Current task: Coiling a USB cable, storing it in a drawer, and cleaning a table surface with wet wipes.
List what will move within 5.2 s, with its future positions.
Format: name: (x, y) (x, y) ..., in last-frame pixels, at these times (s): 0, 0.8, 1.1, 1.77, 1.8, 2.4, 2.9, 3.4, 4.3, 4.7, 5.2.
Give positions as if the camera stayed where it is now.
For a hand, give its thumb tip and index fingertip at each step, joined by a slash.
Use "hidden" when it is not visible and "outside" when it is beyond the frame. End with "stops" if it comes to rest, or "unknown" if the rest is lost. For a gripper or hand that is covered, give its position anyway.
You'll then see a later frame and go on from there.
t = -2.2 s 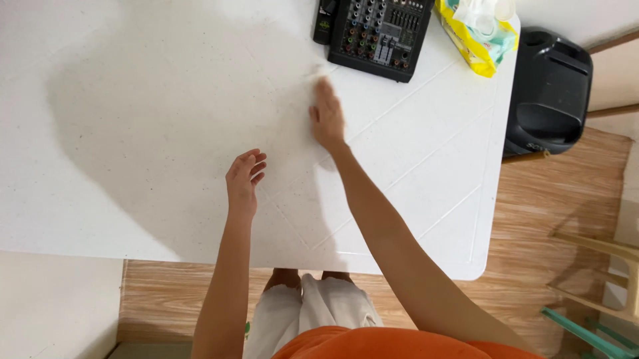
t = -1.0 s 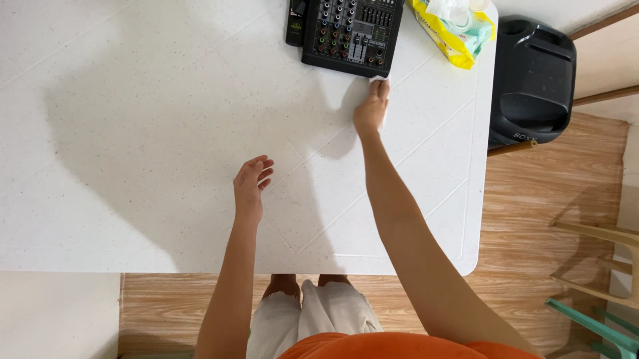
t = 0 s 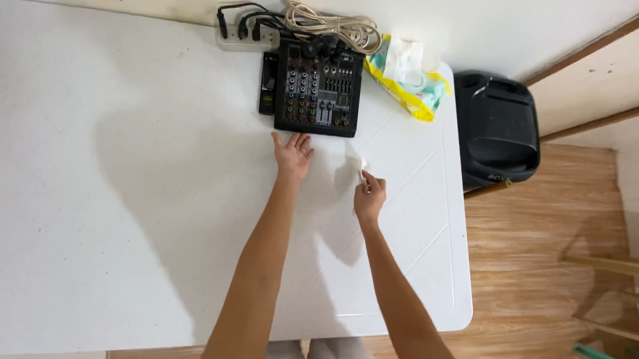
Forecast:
white wet wipe: (359, 168) (356, 125) (355, 119) (302, 167) (307, 164) (347, 162) (340, 165) (295, 160) (218, 198) (280, 172) (287, 160)
black audio mixer: (318, 90) (325, 59) (328, 62) (326, 81) (328, 82) (333, 100) stops
small black cable tie: hidden (307, 118) (307, 118) (307, 118) (307, 118) (320, 165) (321, 161) (245, 179) (179, 188) (230, 144) (263, 80)
left hand: (272, 133)/(301, 131) (239, 76)/(296, 82) (241, 70)/(296, 83) (263, 98)/(302, 110) (265, 100)/(303, 113) (315, 160)/(318, 158) (317, 165)/(316, 161) (251, 181)/(250, 178) (199, 185)/(201, 181) (241, 146)/(239, 147) (272, 90)/(270, 92)
right hand: (362, 185)/(361, 170) (362, 150)/(359, 131) (341, 111)/(339, 91) (323, 170)/(303, 160) (326, 172)/(307, 161) (361, 183)/(354, 165) (355, 183)/(344, 169) (310, 181)/(296, 160) (240, 207)/(212, 195) (295, 181)/(282, 169) (307, 171)/(293, 158)

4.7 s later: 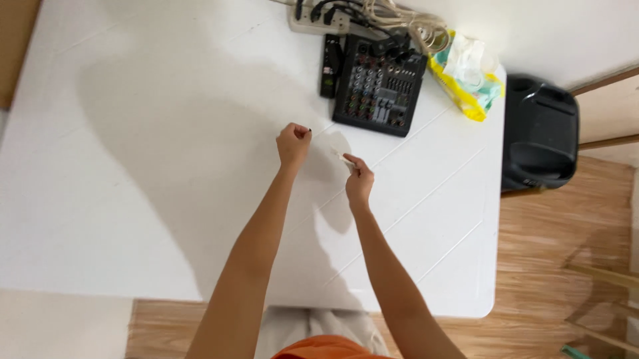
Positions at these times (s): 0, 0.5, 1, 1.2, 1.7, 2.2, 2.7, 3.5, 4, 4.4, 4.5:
white wet wipe: (342, 160) (348, 148) (298, 152) (278, 190) (326, 186) (391, 238) (332, 249) (386, 281) (345, 264) (359, 225) (338, 231)
small black cable tie: (310, 131) (339, 69) hidden hidden hidden hidden hidden hidden hidden hidden hidden
left hand: (309, 132)/(306, 133) (337, 78)/(334, 80) (286, 149)/(288, 152) (254, 181)/(257, 183) (247, 267)/(250, 265) (263, 278)/(268, 274) (294, 304)/(297, 300) (295, 325)/(296, 320) (278, 323)/(280, 317) (263, 325)/(263, 318) (259, 323)/(260, 317)
right hand: (356, 169)/(345, 157) (366, 160)/(354, 147) (316, 170)/(301, 146) (299, 195)/(281, 186) (333, 200)/(335, 182) (403, 248)/(403, 232) (342, 257)/(336, 240) (368, 289)/(385, 268) (332, 283)/(344, 261) (338, 243)/(356, 224) (318, 251)/(335, 229)

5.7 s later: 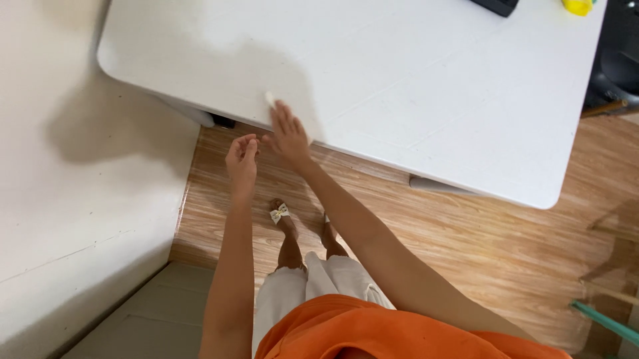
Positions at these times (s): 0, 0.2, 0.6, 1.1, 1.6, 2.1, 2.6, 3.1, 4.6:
white wet wipe: (273, 102) (253, 107) (291, 122) (418, 117) (422, 107) (396, 34) (400, 62) outside hidden
left hand: (254, 140)/(256, 138) (240, 139)/(244, 137) (304, 132)/(302, 130) (363, 114)/(348, 90) (373, 95)/(367, 86) (352, 80)/(346, 74) (350, 46)/(344, 41) (322, 16)/(319, 12) outside
right hand: (267, 134)/(274, 106) (272, 139)/(254, 112) (301, 145)/(298, 132) (404, 129)/(422, 122) (400, 103)/(428, 102) (361, 48)/(390, 26) (374, 55)/(395, 53) outside outside

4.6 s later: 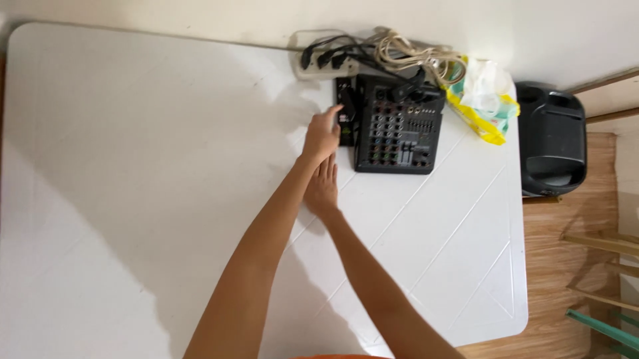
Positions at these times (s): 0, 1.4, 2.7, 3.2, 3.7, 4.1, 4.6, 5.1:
white wet wipe: hidden hidden (320, 173) (355, 174) (388, 183) (415, 196) (401, 220) (401, 220)
black remote controls: (345, 112) (256, 149) (319, 128) (339, 118) (332, 102) stops
left hand: (338, 124)/(340, 105) (274, 152)/(265, 130) (329, 124)/(331, 116) (346, 127)/(352, 112) (351, 185)/(345, 163) (390, 210)/(385, 189) (450, 157)/(443, 142) (442, 140)/(431, 129)
right hand: (301, 178)/(317, 152) (310, 101)/(337, 86) (338, 186)/(318, 176) (367, 190)/(359, 175) (393, 203)/(389, 182) (412, 225)/(410, 199) (462, 137)/(464, 124) (472, 109)/(472, 100)

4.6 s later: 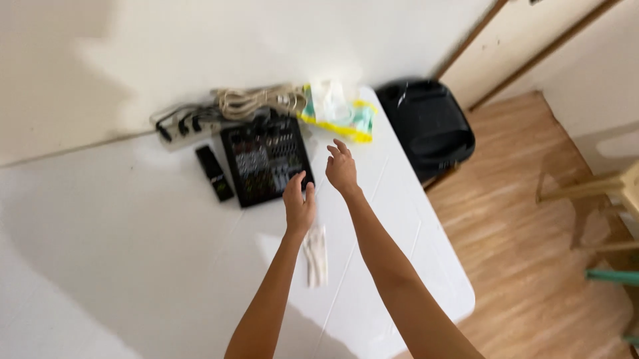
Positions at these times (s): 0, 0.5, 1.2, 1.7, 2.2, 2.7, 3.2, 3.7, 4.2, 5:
white wet wipe: (329, 101) (327, 105) (210, 226) (203, 180) (186, 150) (183, 159) (184, 173) (185, 175) (189, 171) (163, 160)
white power strip with black plugs: (188, 130) (188, 130) (188, 130) (188, 130) (188, 130) (177, 153) (168, 160) stops
left hand: (311, 184)/(304, 172) (301, 171)/(296, 164) (199, 212)/(218, 208) (146, 201)/(135, 189) (168, 159)/(133, 138) (166, 169)/(143, 154) (157, 175)/(133, 163) (161, 177)/(138, 159) (157, 175)/(135, 154) (156, 173)/(132, 155)
right hand: (331, 158)/(328, 147) (331, 132)/(327, 125) (212, 211)/(210, 203) (210, 168)/(213, 161) (198, 146)/(196, 122) (193, 158)/(190, 140) (201, 164)/(197, 153) (197, 168)/(180, 148) (203, 169)/(193, 149) (170, 175)/(159, 159)

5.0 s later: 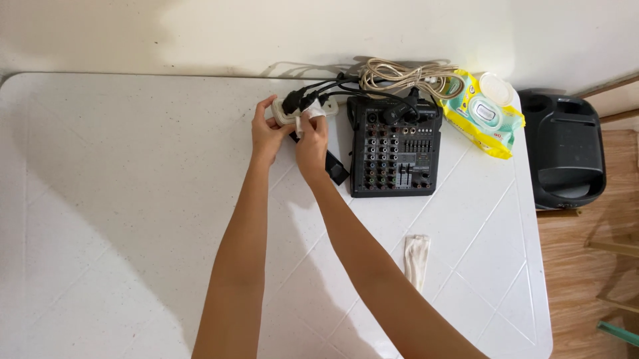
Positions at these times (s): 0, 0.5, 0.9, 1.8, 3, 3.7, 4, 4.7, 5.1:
white wet wipe: (310, 114) (302, 116) (313, 108) (290, 120) (279, 116) (312, 101) (338, 107) (327, 136) (348, 192)
black remote controls: (330, 165) (330, 165) (330, 165) (330, 165) (330, 165) (330, 165) (330, 165) (330, 165) (368, 248)
white power strip with black plugs: (303, 109) (303, 106) (305, 107) (305, 100) (313, 99) (309, 87) (322, 89) stops
left hand: (297, 125)/(276, 96) (296, 126)/(277, 100) (296, 127)/(277, 100) (286, 121)/(275, 94) (250, 104)/(281, 98) (260, 84)/(275, 85) (256, 98)/(269, 89) (294, 197)/(293, 187) (340, 190)/(304, 168)
right hand: (307, 130)/(304, 111) (312, 118)/(306, 105) (322, 111)/(324, 99) (299, 115)/(294, 104) (293, 134)/(282, 118) (303, 128)/(305, 103) (325, 127)/(328, 112) (339, 155)/(335, 146) (369, 197)/(363, 166)

